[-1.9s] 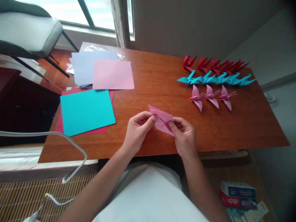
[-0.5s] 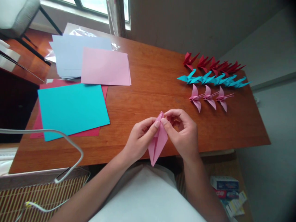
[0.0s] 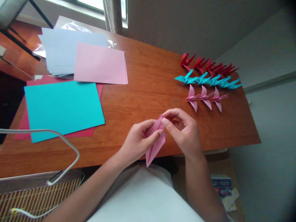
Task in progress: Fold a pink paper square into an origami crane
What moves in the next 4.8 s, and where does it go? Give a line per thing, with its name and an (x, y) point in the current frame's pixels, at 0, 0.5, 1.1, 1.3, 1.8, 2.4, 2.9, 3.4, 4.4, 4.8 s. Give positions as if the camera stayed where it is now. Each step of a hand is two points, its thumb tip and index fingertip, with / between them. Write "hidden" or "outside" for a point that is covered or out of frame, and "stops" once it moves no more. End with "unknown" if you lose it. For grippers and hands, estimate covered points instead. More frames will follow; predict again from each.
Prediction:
left hand: (165, 131)/(165, 130) (166, 134)/(167, 134) (165, 134)/(165, 136) (165, 133)/(166, 134) (164, 133)/(166, 134) (165, 133)/(168, 131) (165, 134)/(166, 133) (164, 133)/(166, 134) (165, 128)/(167, 133) (165, 129)/(165, 136)
right hand: (164, 120)/(163, 120) (168, 123)/(167, 125) (168, 122)/(168, 124) (168, 120)/(167, 122) (167, 118)/(165, 122) (167, 117)/(166, 120) (166, 119)/(165, 124) (168, 121)/(165, 124) (168, 122)/(168, 124) (169, 123)/(168, 124)

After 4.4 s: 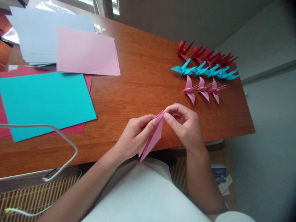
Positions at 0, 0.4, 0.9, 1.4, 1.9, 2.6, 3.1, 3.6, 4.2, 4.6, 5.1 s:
partly folded pink origami paper: (153, 134) (153, 134) (153, 135) (151, 135) (152, 134) (153, 134) (153, 134) (151, 134) (152, 138) (153, 140) (151, 142)
left hand: (161, 121)/(163, 127) (161, 122)/(161, 130) (161, 123)/(160, 130) (160, 121)/(161, 130) (159, 122)/(159, 129) (159, 121)/(158, 128) (159, 122)/(159, 129) (159, 120)/(158, 128) (157, 118)/(156, 124) (157, 118)/(154, 126) (158, 119)/(154, 129)
right hand: (164, 115)/(164, 116) (165, 116)/(164, 117) (166, 116)/(164, 119) (163, 113)/(164, 114) (160, 113)/(160, 115) (162, 112)/(161, 114) (167, 107)/(161, 117) (161, 114)/(158, 115) (159, 116)/(157, 118) (157, 116)/(156, 118) (155, 117)/(156, 118)

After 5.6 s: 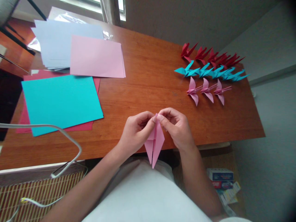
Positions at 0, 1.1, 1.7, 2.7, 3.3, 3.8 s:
left hand: (161, 119)/(157, 127) (160, 120)/(157, 126) (160, 116)/(157, 120) (162, 119)/(155, 123) (160, 117)/(156, 121) (160, 119)/(157, 121)
right hand: (157, 117)/(158, 119) (158, 114)/(159, 120) (157, 122)/(158, 128) (158, 123)/(158, 130) (157, 123)/(158, 129) (156, 120)/(154, 116)

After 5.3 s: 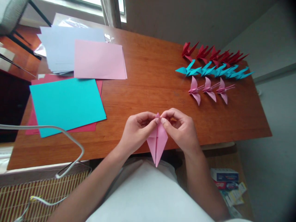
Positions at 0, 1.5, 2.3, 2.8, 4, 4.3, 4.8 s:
partly folded pink origami paper: (157, 138) (156, 137) (156, 136) (156, 136) (156, 135) (157, 134) (158, 126)
right hand: (162, 120)/(161, 122) (158, 113)/(159, 116) (159, 112)/(158, 114) (163, 108)/(158, 116) (156, 113)/(157, 117) (162, 108)/(159, 115) (159, 120)/(158, 127)

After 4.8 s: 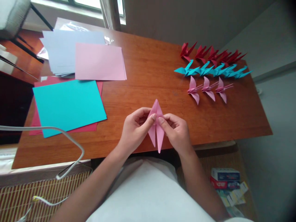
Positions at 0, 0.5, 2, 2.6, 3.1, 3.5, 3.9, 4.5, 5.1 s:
partly folded pink origami paper: (156, 125) (159, 121) (155, 113) (150, 109) (150, 112) stops
left hand: (161, 117)/(158, 117) (163, 118)/(157, 121) (154, 113)/(152, 113) (146, 108)/(146, 100) (146, 123)/(151, 118) (147, 121)/(151, 120) (148, 121)/(150, 120) (147, 120)/(150, 119) (146, 117)/(147, 119)
right hand: (157, 119)/(157, 126) (161, 118)/(159, 121) (155, 117)/(158, 117) (165, 108)/(165, 108) (166, 112)/(163, 111) (156, 121)/(152, 119) (156, 120)/(151, 120) (155, 120)/(152, 119) (154, 117)/(153, 118)

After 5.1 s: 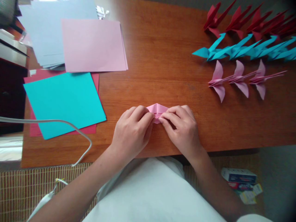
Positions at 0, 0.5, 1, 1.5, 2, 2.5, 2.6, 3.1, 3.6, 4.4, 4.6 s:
partly folded pink origami paper: (157, 112) (157, 111) (157, 111) (157, 111) (158, 111) (158, 112) (158, 112) (156, 113) (155, 115) (153, 120) (151, 119)
left hand: (152, 119)/(153, 120) (153, 116)/(154, 119) (153, 116)/(153, 120) (154, 115)/(152, 120) (155, 115)/(152, 118) (155, 115)/(153, 117) (153, 116)/(152, 117) (147, 129)/(156, 118) (154, 133)/(154, 115) (145, 133)/(153, 121) (145, 135)/(152, 127)
right hand: (161, 118)/(161, 120) (161, 115)/(161, 119) (161, 115)/(161, 119) (161, 115)/(161, 119) (167, 117)/(163, 118) (164, 115)/(164, 117) (163, 115)/(164, 117) (165, 115)/(165, 109) (161, 127)/(157, 128) (158, 129)/(154, 126) (156, 130)/(154, 127)

